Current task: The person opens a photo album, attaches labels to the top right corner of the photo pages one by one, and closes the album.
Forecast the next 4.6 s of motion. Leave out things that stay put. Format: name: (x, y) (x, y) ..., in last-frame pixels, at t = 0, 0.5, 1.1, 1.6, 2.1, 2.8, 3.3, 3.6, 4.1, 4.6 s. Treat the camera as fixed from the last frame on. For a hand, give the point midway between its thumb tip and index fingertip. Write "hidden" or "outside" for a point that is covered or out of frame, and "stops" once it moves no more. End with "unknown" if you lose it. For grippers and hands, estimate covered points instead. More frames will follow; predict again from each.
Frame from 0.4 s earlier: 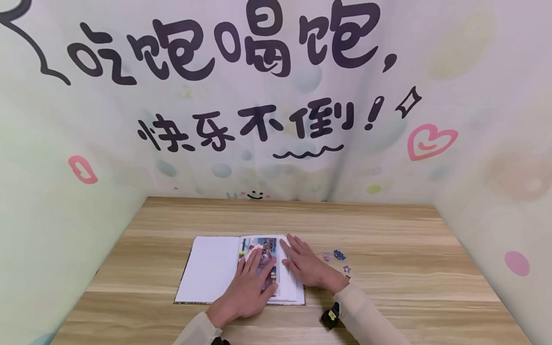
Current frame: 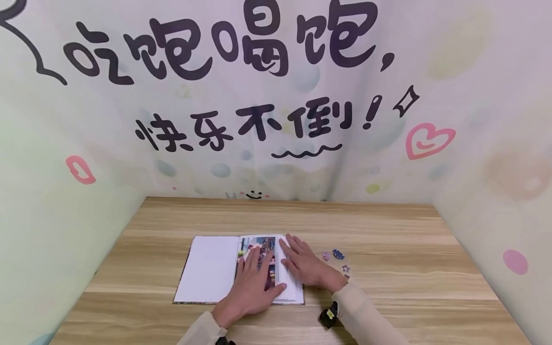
left hand: (278, 265) (275, 260) (252, 246) (228, 238) (209, 235) (196, 244) (198, 248) stops

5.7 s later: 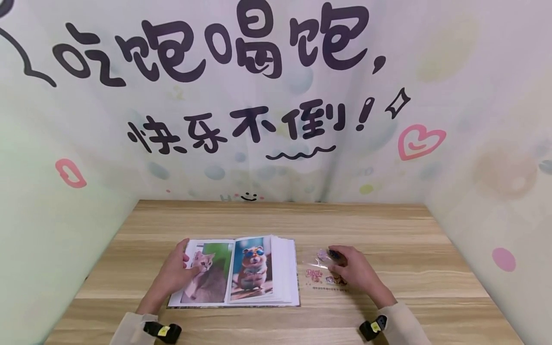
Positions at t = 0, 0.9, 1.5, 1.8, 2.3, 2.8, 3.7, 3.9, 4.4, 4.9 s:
clear sticker sheet: (323, 272) (324, 272) (324, 272) (323, 274) (322, 276) (324, 274) (327, 269) (325, 270) (321, 282) (314, 281)
small purple sticker: (322, 257) (322, 256) (322, 256) (321, 257) (321, 257) (324, 254) (323, 245) (319, 247) (308, 259) (304, 264)
left hand: (193, 253) (193, 254) (192, 254) (192, 254) (195, 250) (218, 244) (265, 245) (277, 245) (294, 246) (296, 253)
right hand: (328, 257) (329, 256) (329, 256) (328, 256) (326, 254) (330, 247) (326, 241) (324, 242) (312, 254) (309, 256)

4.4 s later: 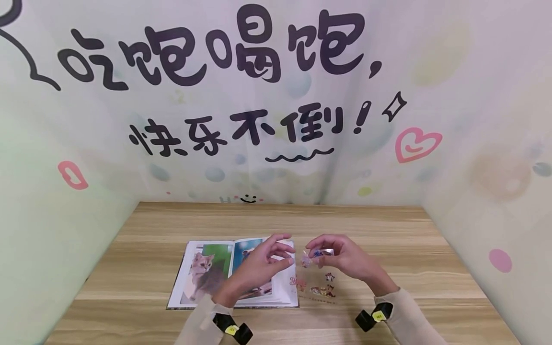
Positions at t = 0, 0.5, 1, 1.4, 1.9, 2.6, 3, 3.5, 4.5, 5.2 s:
clear sticker sheet: (315, 276) (307, 276) (301, 275) (299, 272) (300, 271) (299, 272) (302, 273) (304, 273) (312, 275) (321, 274)
right hand: (311, 255) (307, 257) (300, 256) (296, 258) (298, 258) (298, 258) (301, 259) (305, 259) (315, 253) (319, 251)

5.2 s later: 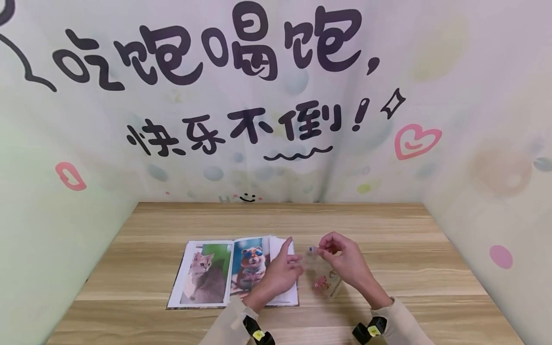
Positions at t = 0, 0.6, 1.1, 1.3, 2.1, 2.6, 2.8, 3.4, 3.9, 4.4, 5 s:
small purple sticker: (314, 252) (314, 253) (309, 253) (307, 254) (302, 255) (293, 253) (288, 254) (265, 248) (250, 246) (242, 244) (231, 245)
left hand: (297, 251) (302, 254) (292, 244) (278, 243) (228, 248) (215, 254) (213, 258) (216, 262) stops
right hand: (318, 250) (316, 251) (311, 252) (310, 254) (302, 253) (294, 251) (289, 250) (265, 245) (250, 240) (243, 238) (233, 239)

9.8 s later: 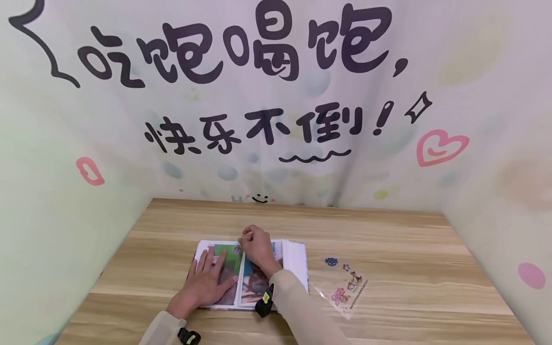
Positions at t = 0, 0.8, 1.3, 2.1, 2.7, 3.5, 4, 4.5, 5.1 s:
right hand: (240, 236) (247, 237) (270, 238) (310, 243) (335, 249) (339, 260) stops

